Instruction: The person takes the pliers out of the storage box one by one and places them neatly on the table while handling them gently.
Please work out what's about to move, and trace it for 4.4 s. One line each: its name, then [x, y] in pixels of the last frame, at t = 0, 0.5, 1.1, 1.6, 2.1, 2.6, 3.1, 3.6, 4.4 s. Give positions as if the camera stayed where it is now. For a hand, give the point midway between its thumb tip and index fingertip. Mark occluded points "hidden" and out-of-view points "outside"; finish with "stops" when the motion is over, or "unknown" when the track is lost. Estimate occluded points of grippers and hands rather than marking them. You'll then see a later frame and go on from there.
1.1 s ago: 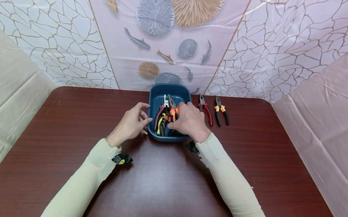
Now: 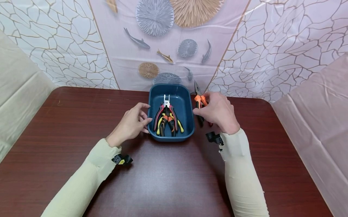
orange-handled pliers: [200, 99] [210, 97] [222, 97] [232, 97] [235, 98] [237, 102] [238, 106] [238, 107] [237, 108]
right hand: [202, 105] [212, 101] [222, 100] [232, 100] [237, 101] [239, 104] [242, 108] stops

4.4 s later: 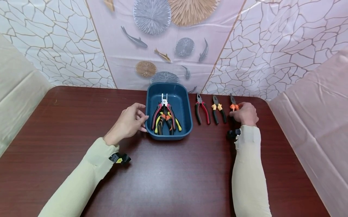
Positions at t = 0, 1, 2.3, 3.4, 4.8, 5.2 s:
right hand: [238, 108] [240, 104] [205, 95] [177, 108] [175, 120] [175, 118]

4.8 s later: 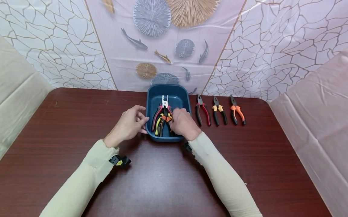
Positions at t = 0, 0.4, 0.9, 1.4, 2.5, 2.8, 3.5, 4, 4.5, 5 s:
large red and black pliers: [165, 110] [166, 106] [168, 104] [172, 103] [192, 97] [198, 95] [214, 91] [225, 91] [233, 92] [239, 94]
right hand: [176, 121] [176, 120] [176, 116] [182, 112] [202, 102] [209, 100] [226, 99] [235, 97] [243, 99] [249, 101]

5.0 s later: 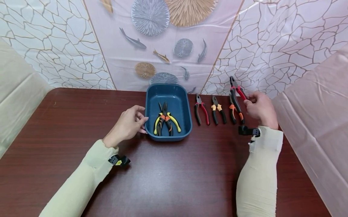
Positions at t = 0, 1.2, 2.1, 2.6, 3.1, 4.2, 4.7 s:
large red and black pliers: [237, 93] [247, 96] [251, 101] [251, 104] [250, 106] stops
right hand: [248, 100] [257, 103] [262, 108] [263, 110] [262, 111] [260, 113] [260, 118]

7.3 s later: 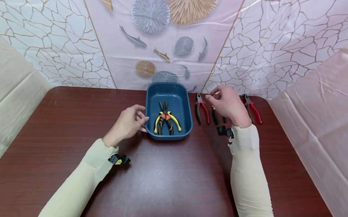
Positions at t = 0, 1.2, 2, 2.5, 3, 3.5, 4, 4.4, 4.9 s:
black and orange long-nose pliers: [165, 117] [165, 117] [165, 117] [166, 117] [167, 112] [166, 107] [169, 108] [181, 110] [199, 117]
right hand: [212, 96] [173, 117] [173, 127] [172, 127] [175, 122] [172, 116] [176, 117] [188, 120] [207, 127]

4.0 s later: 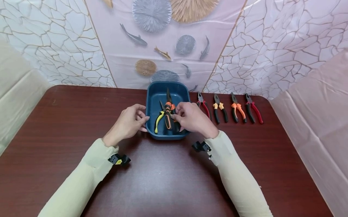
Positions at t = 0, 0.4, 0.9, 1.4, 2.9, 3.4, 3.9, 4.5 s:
black and orange long-nose pliers: [170, 107] [182, 110] [201, 117] [210, 129] [208, 144] stops
right hand: [177, 117] [189, 120] [208, 127] [217, 138] [215, 152] [215, 152] [215, 151] [217, 145]

